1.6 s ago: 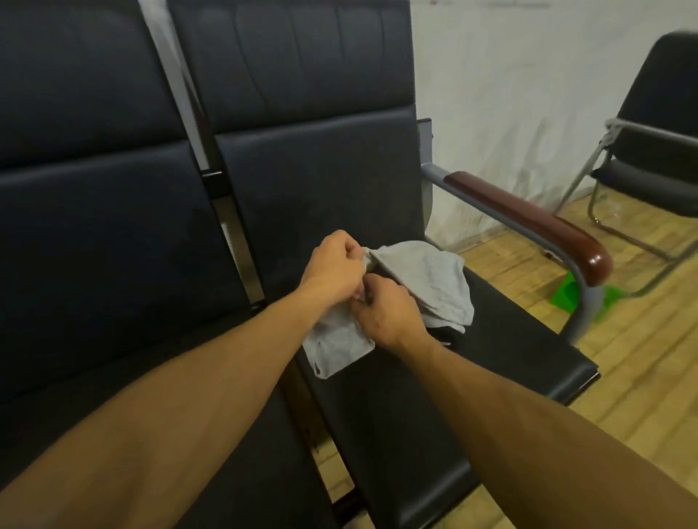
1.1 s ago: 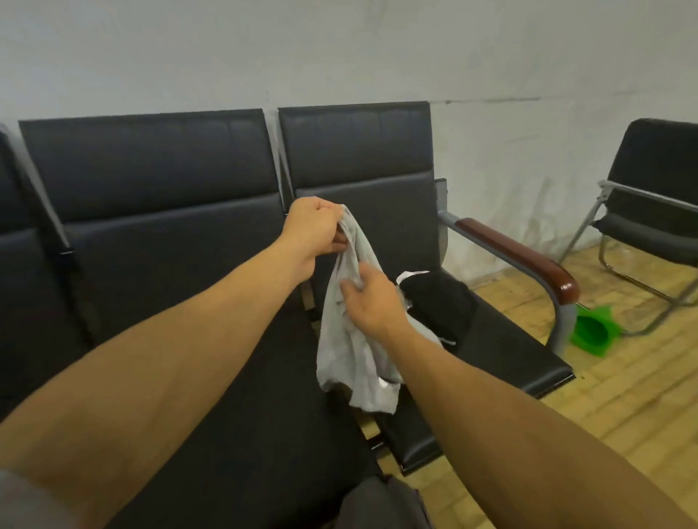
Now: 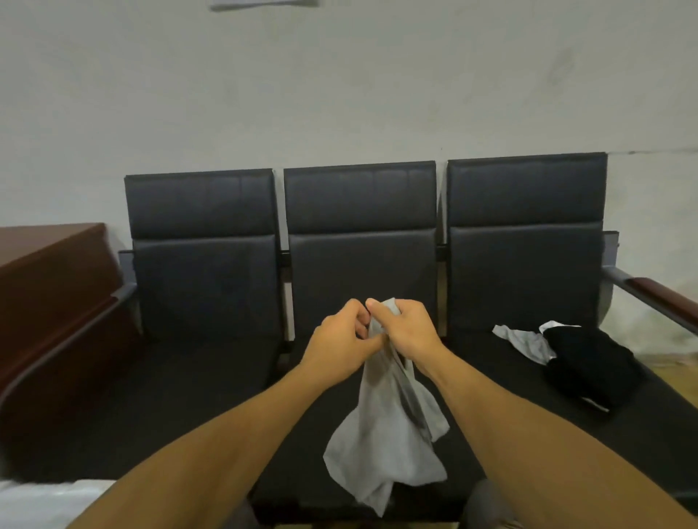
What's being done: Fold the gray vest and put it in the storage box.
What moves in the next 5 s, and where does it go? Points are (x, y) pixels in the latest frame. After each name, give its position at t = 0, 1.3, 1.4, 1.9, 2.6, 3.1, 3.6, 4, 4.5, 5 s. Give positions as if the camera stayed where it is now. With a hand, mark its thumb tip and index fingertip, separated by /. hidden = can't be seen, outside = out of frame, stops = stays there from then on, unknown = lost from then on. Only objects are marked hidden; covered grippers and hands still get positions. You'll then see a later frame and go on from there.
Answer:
gray vest: (384, 420) (357, 371) (360, 363) (357, 351) (348, 344) (363, 350) (354, 330) (351, 345) (365, 314) (371, 305)
left hand: (386, 335)/(371, 325) (332, 290)/(342, 293) (334, 299)/(344, 298) (320, 283)/(321, 294) (357, 257)/(349, 250) (363, 305)/(363, 306) (318, 255)/(316, 268) (293, 293)/(291, 303) (321, 232)/(314, 234) (321, 315)/(315, 319)
right hand: (370, 300)/(373, 322) (404, 299)/(398, 301) (408, 286)/(400, 286) (388, 299)/(380, 286) (353, 274)/(344, 279) (360, 263)/(356, 273) (392, 246)/(384, 250) (397, 288)/(393, 298) (424, 222)/(418, 231) (436, 282)/(432, 296)

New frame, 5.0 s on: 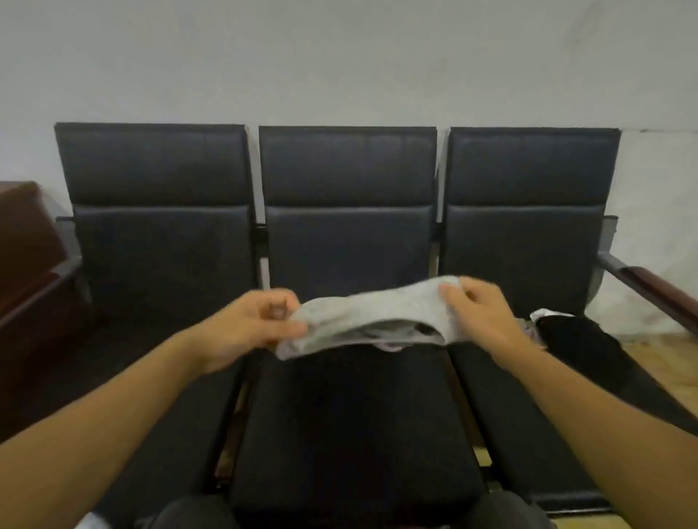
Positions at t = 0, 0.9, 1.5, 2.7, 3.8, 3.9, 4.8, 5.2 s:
gray vest: (369, 314) (350, 443) (348, 422) (348, 423) (348, 407) (350, 406) (349, 389) (360, 397)
left hand: (308, 330)/(300, 332) (313, 434)/(302, 390) (322, 386)/(311, 356) outside/(324, 496) (317, 443)/(308, 461) (314, 431)/(310, 436) (326, 378)/(311, 379) (292, 449)/(283, 446)
right hand: (446, 286)/(440, 302) (427, 429)/(420, 399) (399, 386)/(389, 365) outside/(383, 499) (406, 427)/(419, 447) (405, 412)/(408, 417) (388, 380)/(392, 362) (399, 419)/(409, 394)

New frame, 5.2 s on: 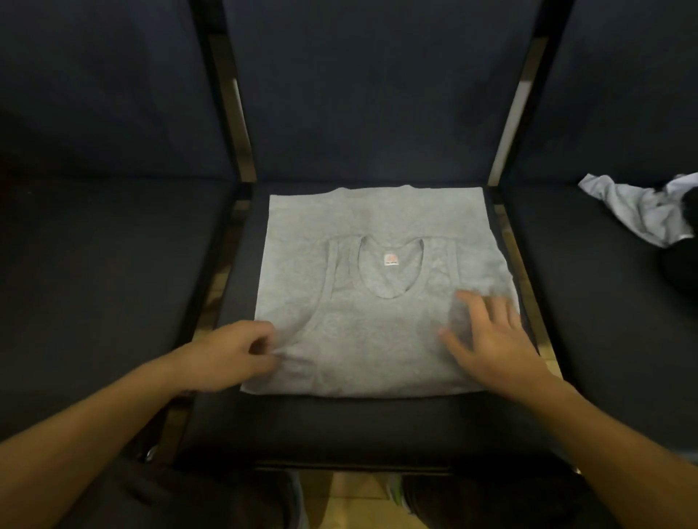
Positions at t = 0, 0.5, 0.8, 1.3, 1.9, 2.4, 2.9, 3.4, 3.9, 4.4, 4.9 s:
gray vest: (382, 297) (386, 298) (390, 298) (353, 309) (363, 327) (374, 300) (376, 364) (370, 344) (362, 301) (371, 296) (372, 298)
left hand: (277, 363)/(263, 361) (262, 367)/(277, 346) (269, 342)/(276, 335) (300, 435)/(309, 374) (297, 386)/(293, 380) (286, 274)/(287, 272) (286, 354)/(281, 351) (255, 291)/(248, 296) (252, 243)/(244, 246) (346, 296)/(330, 259) (335, 315)/(319, 261)
right hand: (440, 331)/(458, 295) (402, 353)/(401, 303) (304, 404)/(296, 379) (402, 349)/(407, 371) (445, 317)/(433, 330) (486, 267)/(484, 257) (465, 306)/(477, 326) (482, 275)/(485, 299) (473, 247)/(478, 259) (415, 285)/(417, 253) (417, 298)/(439, 260)

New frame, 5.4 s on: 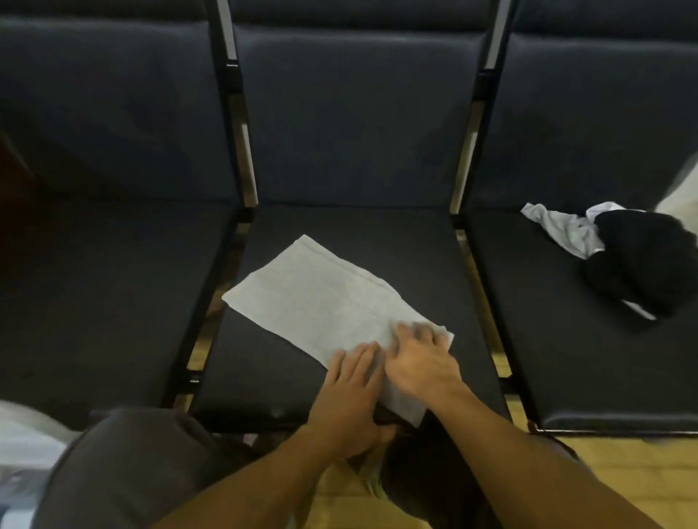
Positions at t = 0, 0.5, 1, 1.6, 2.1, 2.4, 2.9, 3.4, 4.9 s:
gray vest: (338, 314) (335, 322) (318, 334) (311, 324) (308, 325) (302, 322) (304, 335) (219, 341) outside
left hand: (401, 422)/(390, 351) (345, 316)/(349, 323) (270, 320)/(294, 329) (267, 319)/(238, 305) (265, 321)/(234, 292) (303, 334)/(275, 304) (267, 334)/(255, 332) (136, 340)/(130, 294) outside
right hand: (390, 342)/(398, 323) (428, 273)/(406, 288) (346, 316)/(357, 322) (342, 291)/(353, 276) (368, 285)/(371, 280) (318, 318)/(312, 289) (329, 324)/(346, 322) (275, 328)/(243, 279) outside

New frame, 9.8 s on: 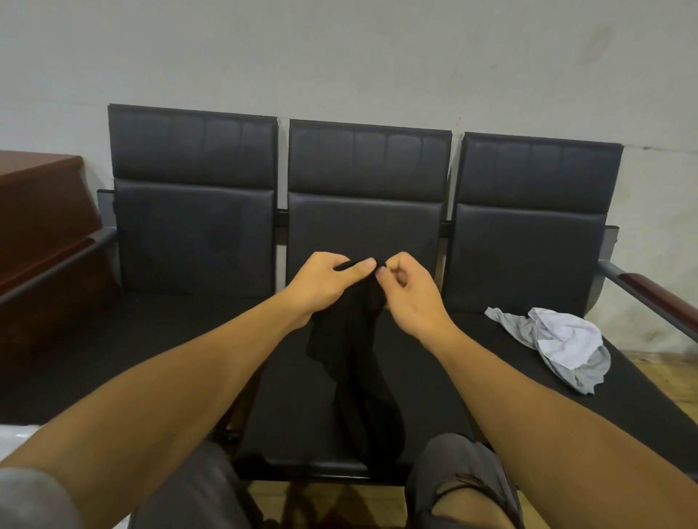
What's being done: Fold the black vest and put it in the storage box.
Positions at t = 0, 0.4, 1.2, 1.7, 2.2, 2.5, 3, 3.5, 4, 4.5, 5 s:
black vest: (358, 360) (357, 354) (338, 373) (332, 359) (328, 353) (325, 336) (310, 341) (344, 379) (352, 238) (362, 392) (364, 396)
left hand: (373, 263)/(355, 288) (335, 282)/(337, 295) (347, 264)/(346, 275) (345, 300)/(325, 298) (284, 241)/(284, 245) (268, 282)/(261, 269) (280, 290)/(272, 290) (277, 309)/(285, 307) (249, 211)/(265, 204) (308, 427)/(305, 409) (330, 372)/(320, 369)
right hand: (378, 268)/(380, 279) (417, 259)/(413, 270) (325, 310)/(357, 284) (385, 275)/(398, 291) (391, 337)/(380, 286) (427, 273)/(425, 255) (436, 267)/(420, 261) (429, 324)/(420, 324) (456, 237)/(453, 216) (424, 433)/(415, 409) (386, 382)/(393, 379)

